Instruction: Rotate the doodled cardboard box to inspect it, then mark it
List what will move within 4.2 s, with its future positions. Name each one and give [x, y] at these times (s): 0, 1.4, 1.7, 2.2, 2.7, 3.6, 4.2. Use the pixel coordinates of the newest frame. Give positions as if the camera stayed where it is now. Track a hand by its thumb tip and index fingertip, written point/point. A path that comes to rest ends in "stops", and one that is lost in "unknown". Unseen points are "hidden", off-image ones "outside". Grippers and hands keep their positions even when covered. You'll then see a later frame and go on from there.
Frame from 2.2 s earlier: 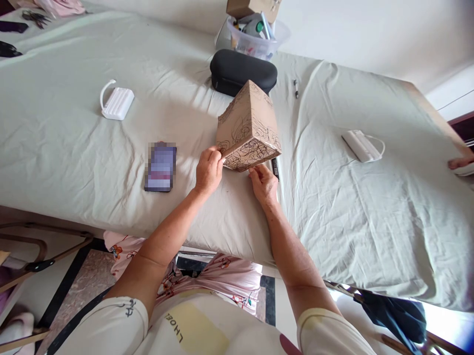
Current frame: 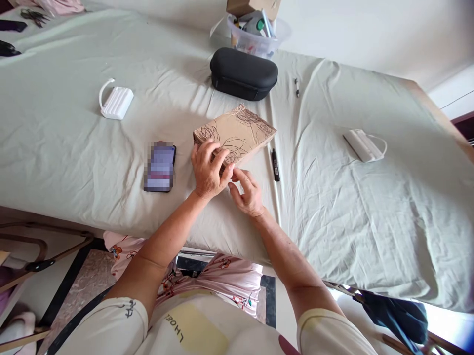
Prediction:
doodled cardboard box: [235, 138] [241, 138] [242, 137] [245, 138] [245, 137] [249, 138] [253, 138]
left hand: [231, 162]/[227, 151] [210, 148]/[206, 140] [211, 150]/[207, 147] [215, 156]/[210, 147] [209, 159]/[210, 146] [218, 148]/[222, 136] [219, 146]/[225, 136]
right hand: [235, 181]/[231, 165] [267, 162]/[268, 158] [254, 166]/[262, 164] [255, 167]/[264, 163] [270, 171]/[269, 161] [270, 169]/[270, 163] [276, 167]/[276, 160]

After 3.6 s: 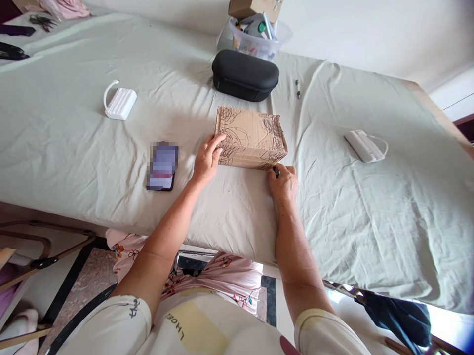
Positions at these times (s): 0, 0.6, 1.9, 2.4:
black marker pen: [276, 172] hidden [247, 173] [237, 176]
right hand: [271, 170]/[271, 163] [277, 167]/[277, 161] [243, 179]/[241, 170] [231, 177]/[228, 171]

